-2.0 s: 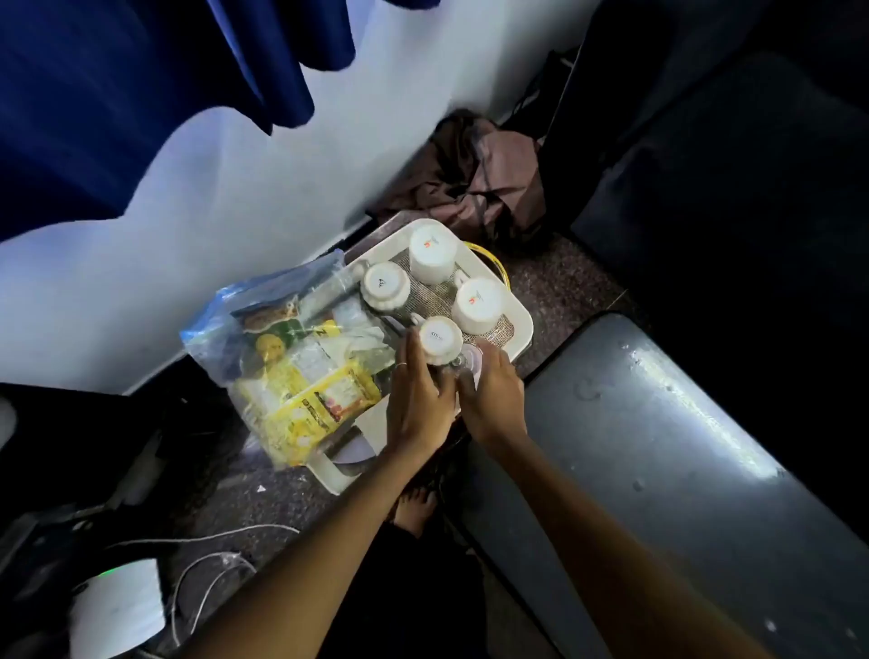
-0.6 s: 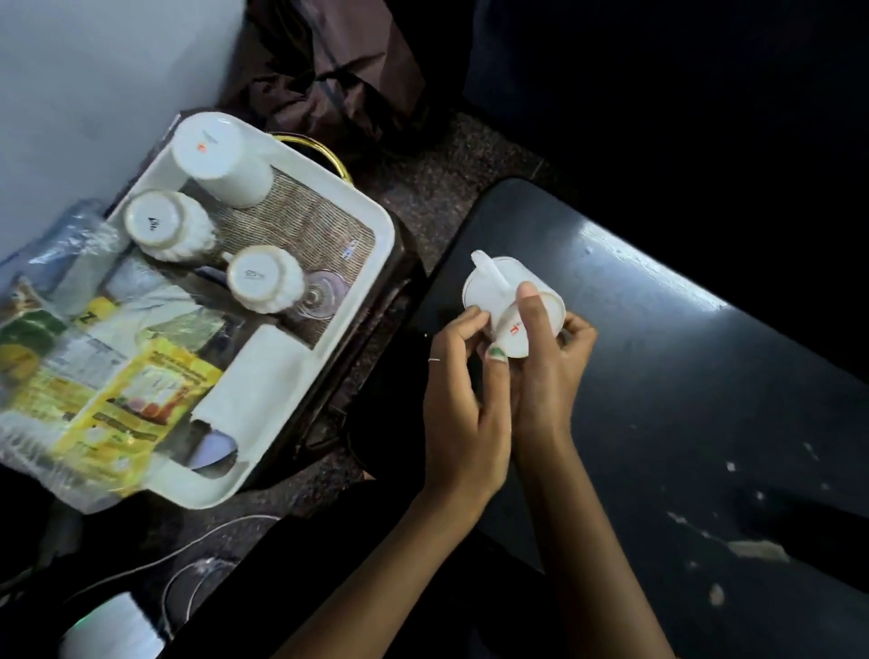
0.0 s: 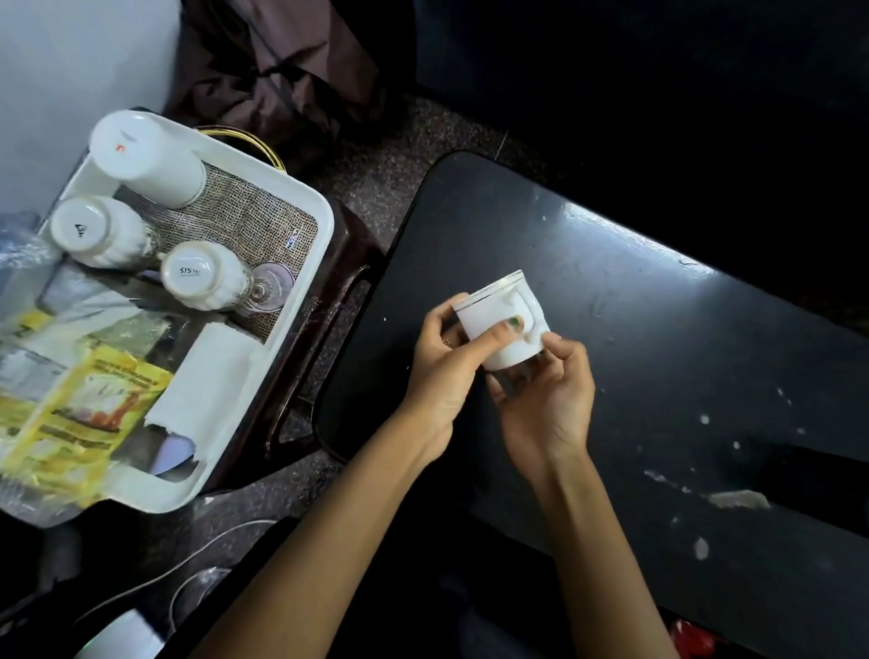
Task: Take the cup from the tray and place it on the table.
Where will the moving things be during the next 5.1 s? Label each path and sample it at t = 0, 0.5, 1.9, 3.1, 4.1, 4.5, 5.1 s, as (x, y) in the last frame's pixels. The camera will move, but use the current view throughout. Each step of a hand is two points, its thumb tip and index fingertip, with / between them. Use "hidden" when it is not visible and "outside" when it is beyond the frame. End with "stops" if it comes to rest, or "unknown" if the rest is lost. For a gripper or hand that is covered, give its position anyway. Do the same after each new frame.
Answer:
white mug: (502, 321) (488, 328) (549, 249) stops
white mug: (145, 159) (145, 159) (145, 159) (132, 149) (300, 209) (464, 283) (557, 337)
left hand: (512, 329)/(481, 301) (520, 361)/(470, 298) (529, 261)/(529, 225) (135, 184)/(56, 143) (334, 261)/(274, 194) (462, 291)/(418, 270) (583, 379)/(542, 308)
right hand: (537, 338)/(512, 323) (520, 318)/(518, 301) (558, 266)/(581, 230) (144, 153)/(150, 112) (270, 181)/(326, 185) (498, 265)/(481, 269) (592, 363)/(671, 294)

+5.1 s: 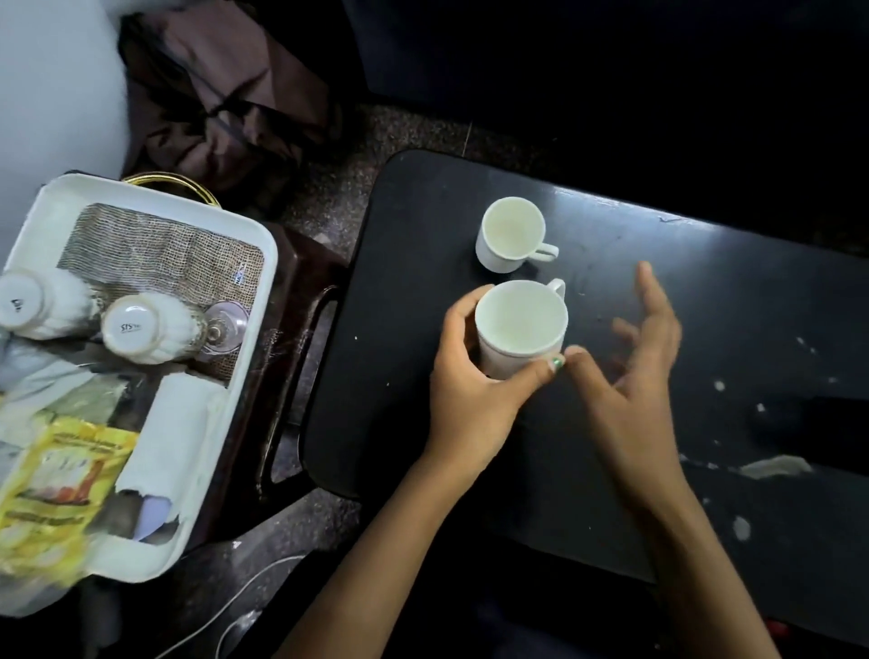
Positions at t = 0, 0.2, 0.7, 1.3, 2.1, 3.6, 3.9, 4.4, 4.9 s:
white mug: (520, 327) (542, 349) (593, 345) (615, 275) (619, 267) (631, 273) stops
small patterned teacup: (152, 327) (152, 327) (152, 327) (152, 327) (152, 327) (151, 327) (148, 323) (238, 266) (384, 281)
left hand: (556, 368)/(501, 299) (561, 398)/(533, 308) (571, 388)/(568, 308) (606, 325)/(586, 253) (610, 352)/(586, 267) (167, 346)/(113, 339) (152, 354)/(94, 328) (233, 311)/(164, 272) (398, 271)/(392, 251)
right hand: (564, 349)/(635, 258) (564, 387)/(585, 262) (582, 384)/(606, 303) (606, 305)/(641, 240) (632, 342)/(683, 276) (143, 321)/(154, 295) (151, 307)/(146, 302) (216, 264)/(261, 250) (400, 282)/(395, 259)

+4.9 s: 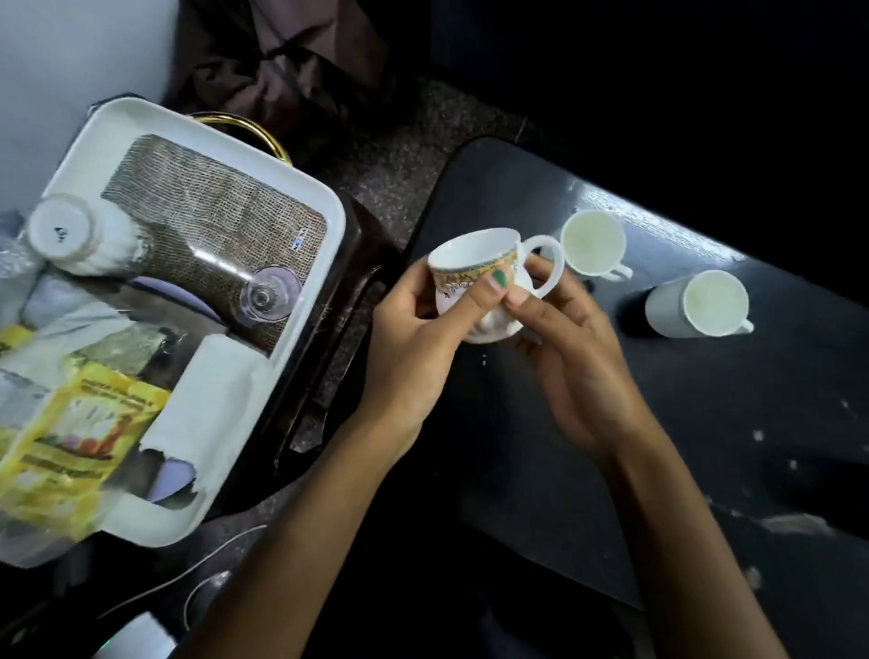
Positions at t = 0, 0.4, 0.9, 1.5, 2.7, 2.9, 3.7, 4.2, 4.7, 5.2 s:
small patterned teacup: (479, 283) (552, 342) (552, 350) (548, 344) stops
small patterned teacup: (86, 235) (86, 235) (86, 235) (86, 235) (86, 235) (86, 235) (164, 221) (353, 228) (567, 331) (671, 425)
left hand: (507, 277)/(491, 251) (562, 392)/(554, 299) (554, 388)/(552, 310) (544, 379)/(550, 307) (179, 267)/(118, 219) (114, 262)/(26, 223) (144, 246)/(75, 207) (301, 258)/(254, 237) (579, 337)/(540, 284) (660, 469)/(672, 386)
right hand: (504, 289)/(490, 260) (545, 392)/(580, 300) (550, 381)/(575, 326) (540, 376)/(566, 324) (222, 265)/(216, 209) (144, 253)/(140, 204) (130, 269)/(172, 183) (336, 238)/(372, 215) (598, 361)/(612, 327) (655, 471)/(697, 400)

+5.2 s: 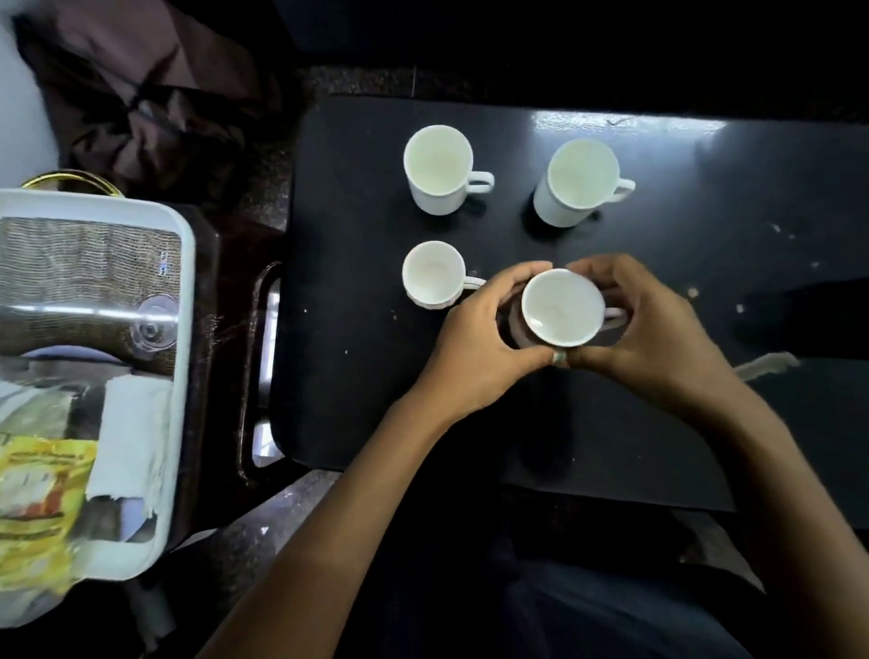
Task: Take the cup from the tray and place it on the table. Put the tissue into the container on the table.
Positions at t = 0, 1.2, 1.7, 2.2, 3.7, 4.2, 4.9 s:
white mug: (576, 182) (576, 182) (576, 182) (576, 182) (561, 174) (547, 184) (547, 184)
small patterned teacup: (558, 310) (558, 281) (558, 277) (549, 274) stops
left hand: (555, 355)/(544, 270) (465, 313)/(387, 244) (462, 288)/(424, 237) (442, 310)/(402, 228) (410, 182)/(418, 161) (370, 226)/(358, 193) (120, 444)/(100, 409)
right hand: (548, 360)/(562, 275) (532, 327)/(584, 253) (535, 310)/(573, 253) (541, 292)/(596, 227) (577, 187)/(594, 173) (586, 185)/(605, 143) (139, 387)/(143, 362)

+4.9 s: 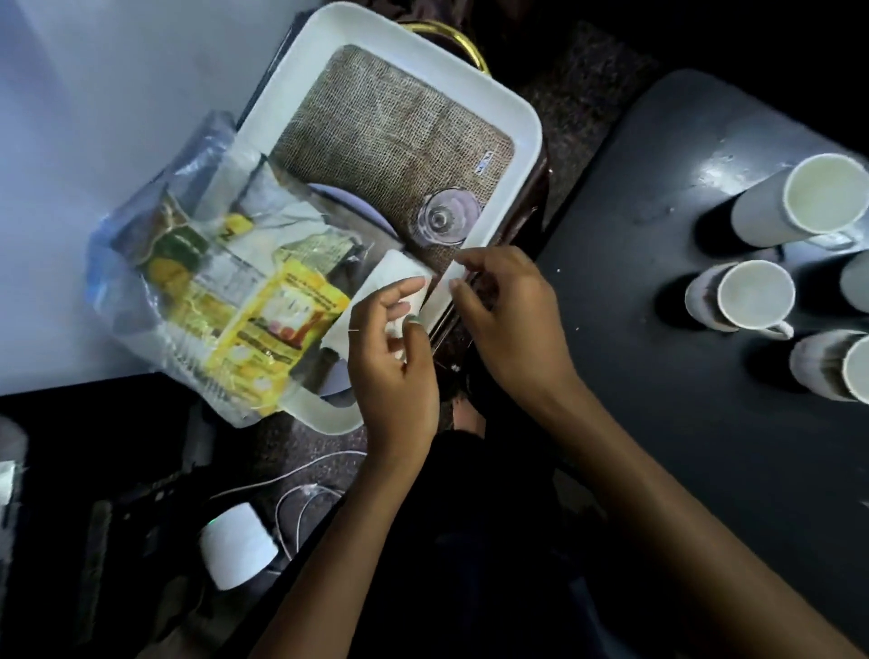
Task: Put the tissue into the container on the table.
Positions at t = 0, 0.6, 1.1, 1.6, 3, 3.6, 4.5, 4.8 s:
white folded tissue: (386, 292) (398, 304) (412, 321) (464, 251) outside outside outside outside
left hand: (407, 322)/(419, 283) (385, 325)/(369, 281) (396, 299)/(385, 269) (437, 245)/(429, 240) outside outside outside outside
right hand: (453, 280)/(454, 256) (413, 299)/(438, 267) (430, 298)/(422, 290) (484, 265)/(487, 244) outside outside outside outside

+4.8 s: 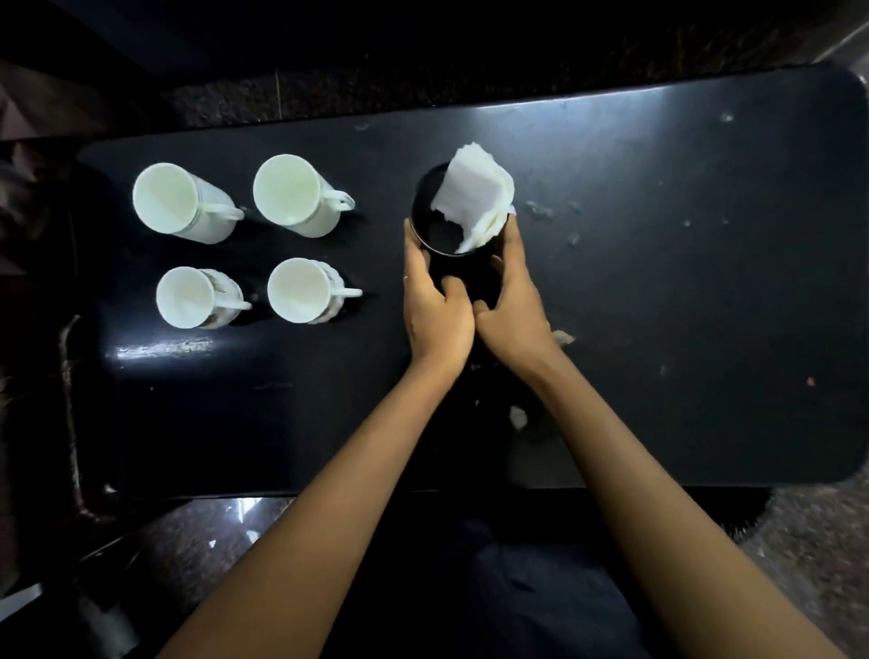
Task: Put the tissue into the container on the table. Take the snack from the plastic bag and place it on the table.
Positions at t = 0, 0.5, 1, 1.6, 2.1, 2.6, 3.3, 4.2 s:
white folded tissue: (475, 194) (471, 175) (472, 178) (472, 178) hidden hidden hidden hidden
black mesh container: (459, 228) (454, 205) (454, 201) (454, 201) hidden hidden hidden hidden
left hand: (447, 290)/(410, 223) (446, 274)/(401, 202) (435, 328)/(424, 280) (29, 430)/outside outside outside outside outside
right hand: (475, 301)/(511, 206) (457, 287)/(505, 193) (478, 326)/(481, 271) (86, 409)/(58, 356) outside outside outside outside

